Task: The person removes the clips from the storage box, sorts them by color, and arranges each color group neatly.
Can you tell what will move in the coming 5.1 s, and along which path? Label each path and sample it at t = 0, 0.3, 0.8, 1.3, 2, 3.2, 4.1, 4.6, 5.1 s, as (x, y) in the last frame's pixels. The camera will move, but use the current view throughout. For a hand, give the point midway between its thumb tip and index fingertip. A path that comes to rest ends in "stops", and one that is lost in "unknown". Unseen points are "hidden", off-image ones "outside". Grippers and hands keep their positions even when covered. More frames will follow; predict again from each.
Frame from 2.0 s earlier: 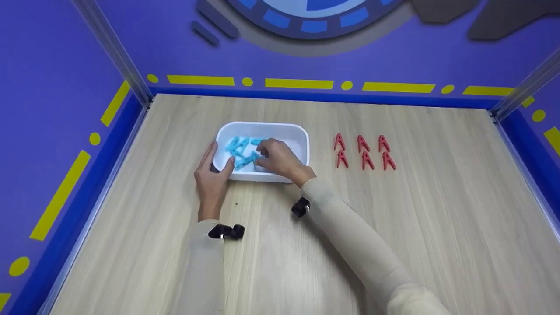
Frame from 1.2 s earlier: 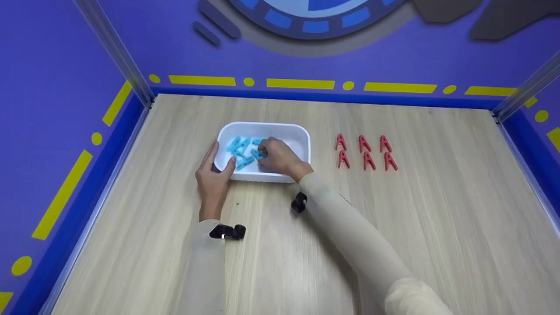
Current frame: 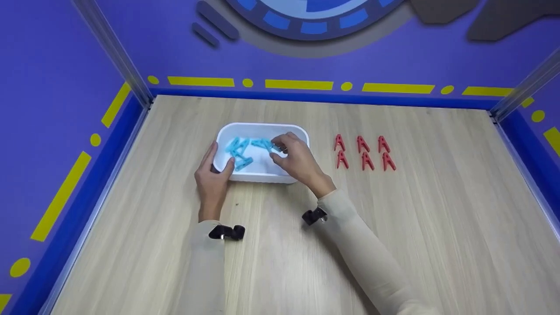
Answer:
light blue clothespin: (272, 146) (281, 151) (303, 154) (324, 157) (341, 162) (344, 174) stops
right hand: (275, 153) (285, 158) (307, 162) (328, 166) (346, 169) (347, 182) (346, 181) (338, 165) (299, 155)

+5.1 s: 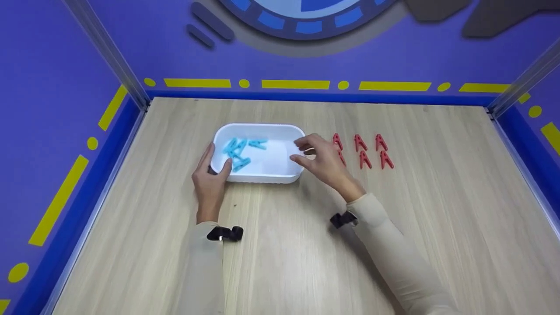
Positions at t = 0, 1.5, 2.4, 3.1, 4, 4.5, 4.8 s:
light blue clothespin: (242, 164) (242, 164) (242, 166) (241, 166) (241, 166) (253, 159) (267, 157)
right hand: (296, 154) (249, 160) (251, 167) (251, 167) (251, 167) (263, 161) (276, 161)

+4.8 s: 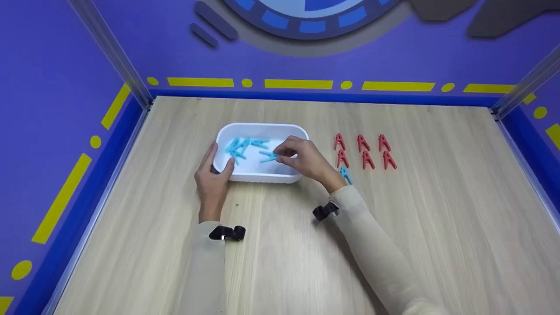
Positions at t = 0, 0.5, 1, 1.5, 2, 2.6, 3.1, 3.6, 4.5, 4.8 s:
light blue clothespin: (270, 157) (289, 157) (314, 161) (325, 163) (331, 164) (349, 161) (369, 164) (371, 178) stops
right hand: (279, 161) (300, 162) (324, 166) (334, 169) (341, 169) (360, 167) (379, 169) (382, 182) (375, 182) (376, 181)

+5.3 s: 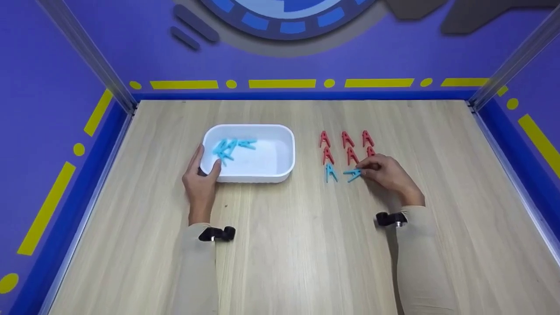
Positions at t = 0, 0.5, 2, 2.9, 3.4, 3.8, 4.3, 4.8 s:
right hand: (363, 173) (361, 174) (360, 172) (343, 155) (286, 148) (262, 144) (252, 142) (253, 149)

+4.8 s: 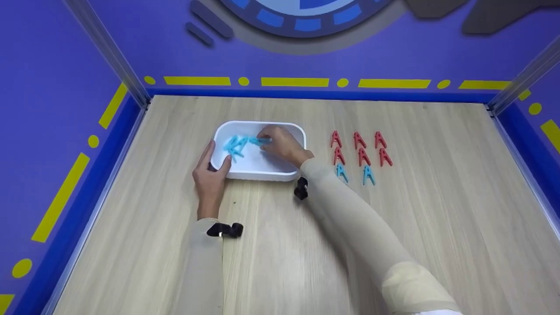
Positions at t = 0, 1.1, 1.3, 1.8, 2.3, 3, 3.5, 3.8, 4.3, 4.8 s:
light blue clothespin: (257, 141) (260, 143) (265, 141) (288, 143) (314, 148) (331, 150) (360, 148) (373, 151) (388, 158) (390, 167)
right hand: (263, 147) (263, 149) (269, 147) (294, 148) (318, 154) (336, 156) (363, 154) (377, 155) (390, 164) (394, 174)

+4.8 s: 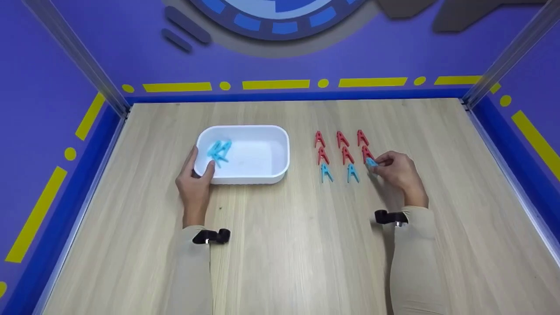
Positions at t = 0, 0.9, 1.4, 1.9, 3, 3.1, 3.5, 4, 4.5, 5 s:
right hand: (376, 170) (376, 174) (375, 174) (379, 163) (291, 152) (277, 153) (250, 155) (230, 158) (224, 163) (224, 164)

